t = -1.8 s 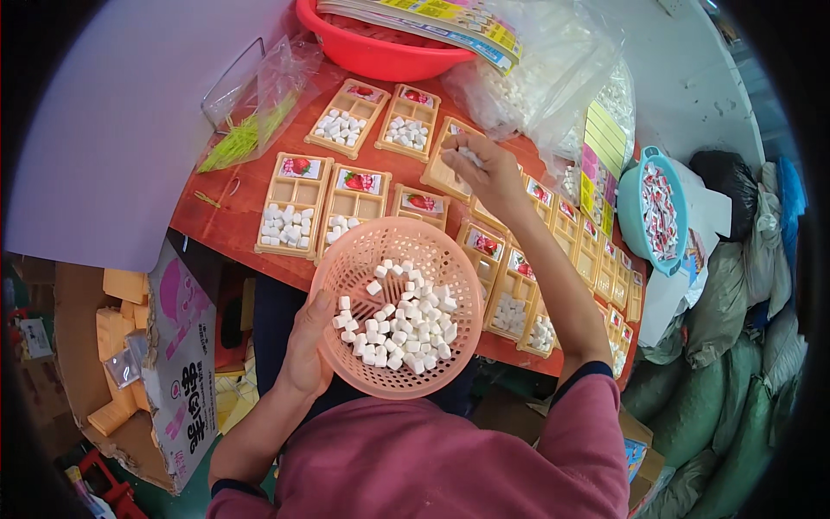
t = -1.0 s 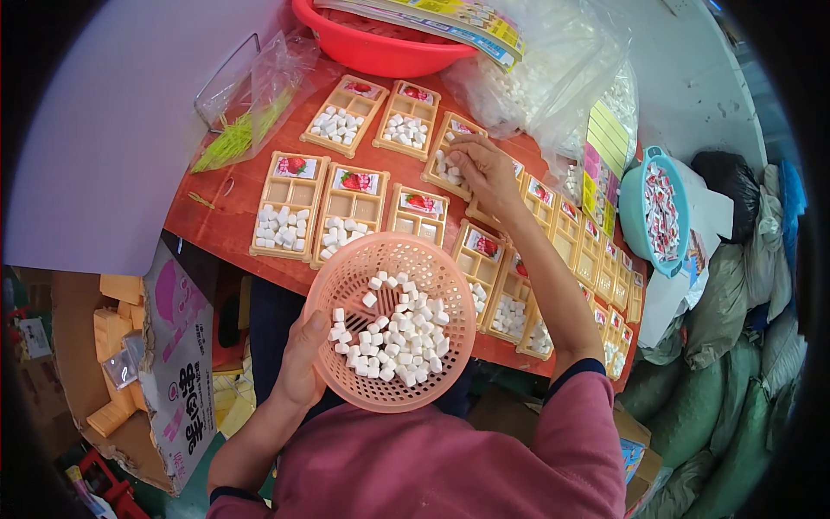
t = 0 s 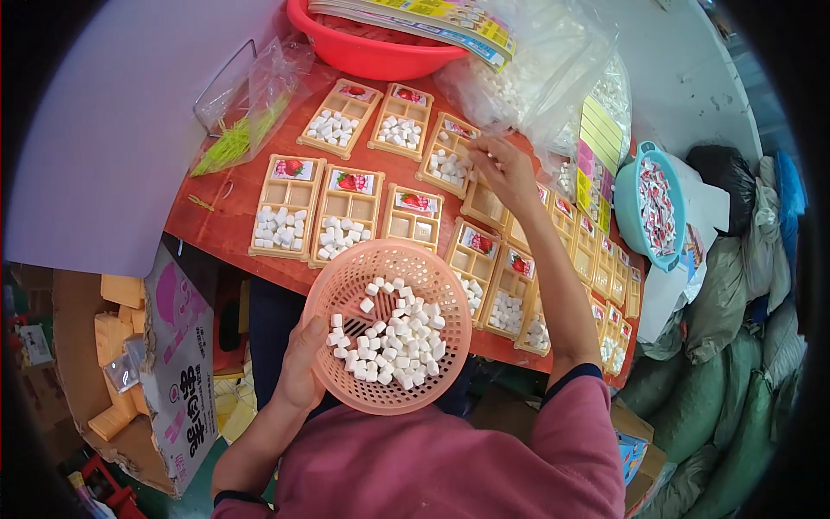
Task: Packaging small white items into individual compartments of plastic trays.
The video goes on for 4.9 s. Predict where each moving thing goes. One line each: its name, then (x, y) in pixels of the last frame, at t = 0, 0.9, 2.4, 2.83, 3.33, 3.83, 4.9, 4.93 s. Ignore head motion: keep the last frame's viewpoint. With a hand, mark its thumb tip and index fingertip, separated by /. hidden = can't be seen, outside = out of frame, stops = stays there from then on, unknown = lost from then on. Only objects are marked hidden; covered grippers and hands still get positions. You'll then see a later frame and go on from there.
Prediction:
pink perforated plastic basket: (388, 323) (389, 326) hidden (426, 317) (421, 325) (421, 328) (424, 338) (424, 339)
handful of white marshmallows: hidden hidden (404, 327) (491, 183) (479, 190) (488, 190) stops
right hand: (470, 157)/(467, 146) (461, 181)/(460, 167) (418, 326)/(399, 303) (476, 181)/(479, 172) (471, 187)/(477, 179) (503, 169)/(496, 168) (507, 197)/(513, 192) (506, 197)/(512, 193)

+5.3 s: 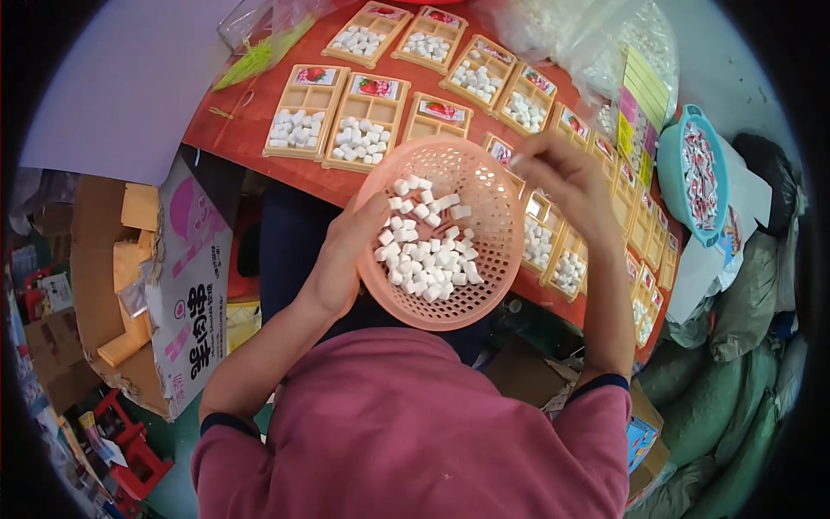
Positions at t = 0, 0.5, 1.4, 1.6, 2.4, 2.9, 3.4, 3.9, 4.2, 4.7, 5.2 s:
pink perforated plastic basket: (438, 234) (469, 265) (483, 268) (487, 262) (463, 264) (467, 268) (465, 273) (467, 278) (469, 277) (472, 269) (501, 266)
handful of white marshmallows: hidden hidden (453, 283) (478, 267) (553, 159) (566, 162) stops
left hand: (373, 198)/(407, 186) (397, 217)/(432, 204) (422, 217)/(452, 214) (431, 216)/(456, 209) (394, 225)/(421, 218) (396, 227)/(424, 220) (396, 232)/(424, 228) (399, 235)/(425, 232) (406, 235)/(429, 231) (412, 227)/(434, 221) (453, 221)/(475, 217)
right hand: (519, 168)/(515, 156) (416, 333)/(416, 289) (455, 299)/(450, 275) (474, 285)/(462, 265) (548, 159)/(550, 143) (581, 155)/(580, 144) (581, 172)/(581, 164) (584, 159)/(584, 155) (572, 145)/(574, 141) (588, 159)/(588, 152) (480, 301)/(490, 245)

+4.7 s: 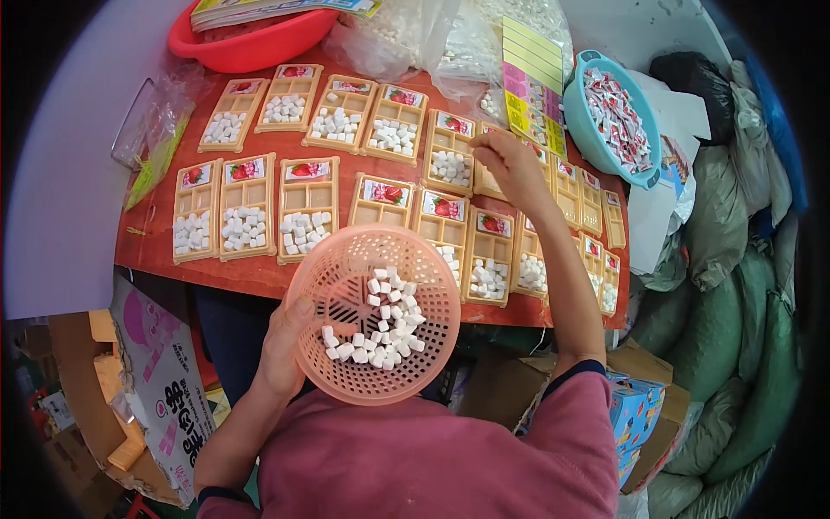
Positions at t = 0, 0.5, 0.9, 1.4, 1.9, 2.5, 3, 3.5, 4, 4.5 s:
pink perforated plastic basket: (372, 314) (395, 304) (402, 304) (395, 280) (403, 282) (416, 313) (420, 303) (422, 302) (422, 305) (432, 305)
handful of white marshmallows: hidden hidden hidden hidden hidden (405, 360) (403, 323) (400, 327) (400, 329) (409, 308)
left hand: (295, 296)/(327, 279) (324, 281)/(358, 264) (332, 275)/(366, 256) (328, 253)/(358, 228) (316, 254)/(352, 236) (331, 275)/(365, 256) (337, 274)/(372, 256) (348, 276)/(380, 261) (345, 281)/(376, 257) (361, 274)/(393, 259)
right hand: (477, 153)/(476, 146) (396, 339)/(388, 283) (388, 326)/(389, 298) (388, 318)/(383, 282) (367, 344)/(363, 311) (399, 390)/(385, 369) (402, 350)/(382, 314) (406, 363)/(393, 325) (395, 358)/(384, 327) (427, 326)/(397, 301)

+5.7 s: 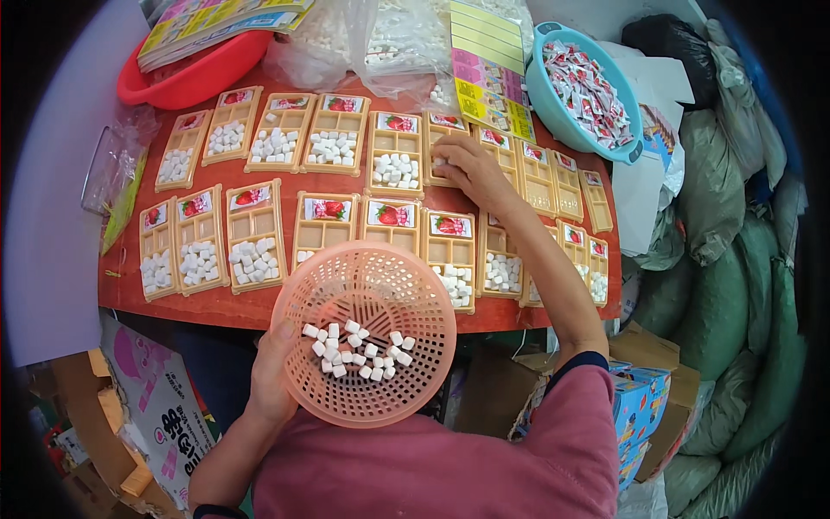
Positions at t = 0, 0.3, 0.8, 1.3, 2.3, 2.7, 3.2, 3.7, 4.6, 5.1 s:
pink perforated plastic basket: (363, 333) (365, 339) (366, 345) (363, 353) (334, 298) (351, 288) (384, 306) (430, 289) (416, 291) (396, 309)
handful of white marshmallows: (359, 352) (361, 356) (360, 361) (358, 369) (355, 328) (338, 335) (391, 349) (416, 328) (395, 338) (514, 156)
left hand: (278, 319)/(313, 300) (280, 325)/(316, 306) (284, 329)/(321, 310) (287, 336)/(322, 311) (267, 280)/(296, 231) (277, 267)/(308, 236) (295, 280)/(333, 247) (364, 256)/(385, 241) (353, 250)/(379, 221) (321, 282)/(350, 264)
right hand: (440, 167)/(436, 151) (460, 147)/(456, 136) (468, 164)/(464, 155) (472, 169)/(475, 159) (357, 302)/(354, 263) (332, 352)/(336, 315) (387, 364)/(398, 346) (398, 325)/(409, 317) (395, 345)/(379, 331) (499, 159)/(495, 152)

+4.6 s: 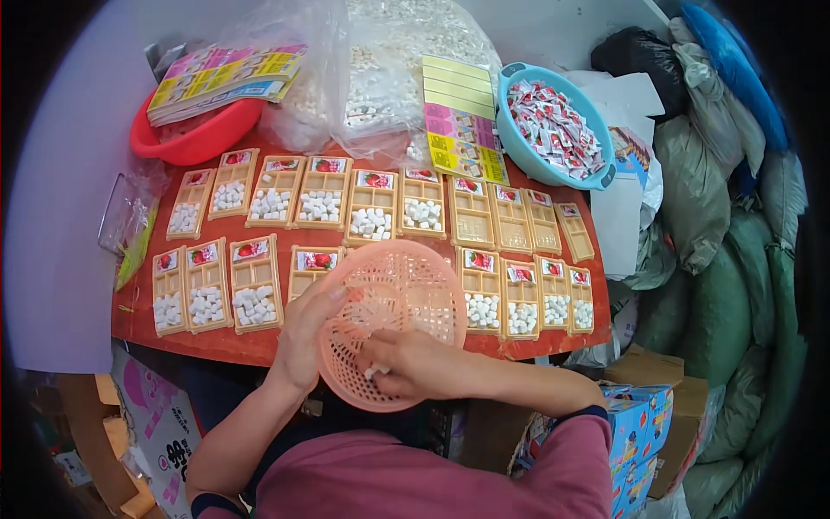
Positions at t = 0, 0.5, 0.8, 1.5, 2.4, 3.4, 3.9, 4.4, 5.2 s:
pink perforated plastic basket: (390, 324) (376, 342) (342, 368) (334, 384) (262, 418) (233, 413) stops
large clear bag of white pieces: (379, 78) (379, 78) (379, 78) (379, 78) (379, 78) (356, 71) (363, 73) stops
handful of white marshmallows: (377, 368) (480, 198) (467, 217) stops
left hand: (333, 290)/(358, 267) (309, 318)/(335, 305) (272, 353)/(301, 339) (261, 370)/(290, 358) (194, 408)/(216, 383) (188, 421)/(203, 390) stops
right hand: (379, 376)/(363, 363) (468, 202)/(464, 196) (467, 222)/(463, 210) (478, 216)/(469, 205) (494, 220)/(496, 212) (408, 146)/(409, 143) (412, 138)/(418, 136) (402, 149)/(431, 126) (393, 137)/(394, 130)

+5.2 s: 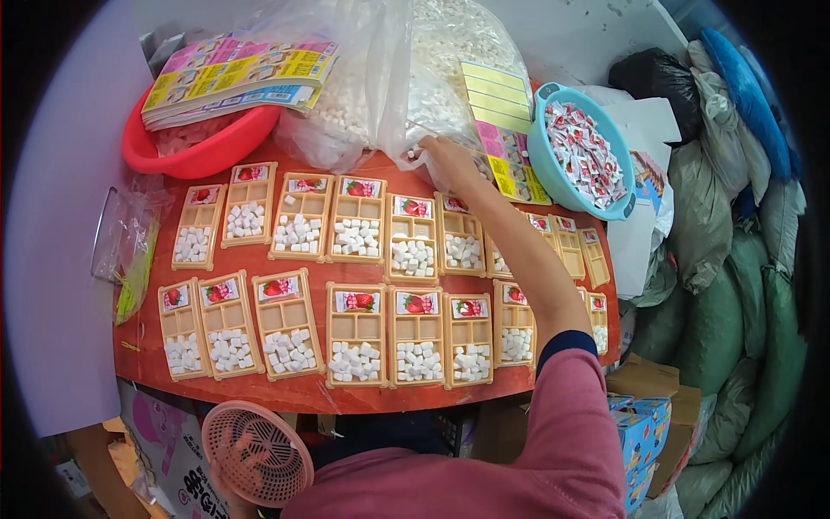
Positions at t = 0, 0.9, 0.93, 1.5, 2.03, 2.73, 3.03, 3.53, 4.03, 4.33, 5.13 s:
pink perforated plastic basket: (257, 453) (238, 450) (238, 451) (236, 452) (234, 451) (232, 450) (233, 452) (233, 453) (233, 453) (235, 451) (243, 455)
large clear bag of white pieces: (402, 86) (391, 103) (391, 103) (391, 103) (391, 103) (391, 103) (391, 103) (391, 103) (391, 103) (391, 103) (402, 74)
handful of white marshmallows: (418, 151) (539, 227) (540, 228) (541, 251) (540, 247) (540, 247) (540, 247) (540, 247) (540, 247) hidden hidden
right hand: (423, 153)/(423, 145) (538, 224)/(538, 225) (537, 227)/(538, 226) (542, 247)/(541, 241) (558, 257)/(555, 252) (557, 259)/(556, 251) (561, 253)/(561, 244) (547, 232)/(543, 223) (556, 233)/(554, 224) (526, 242)/(526, 236) (415, 152)/(418, 153)

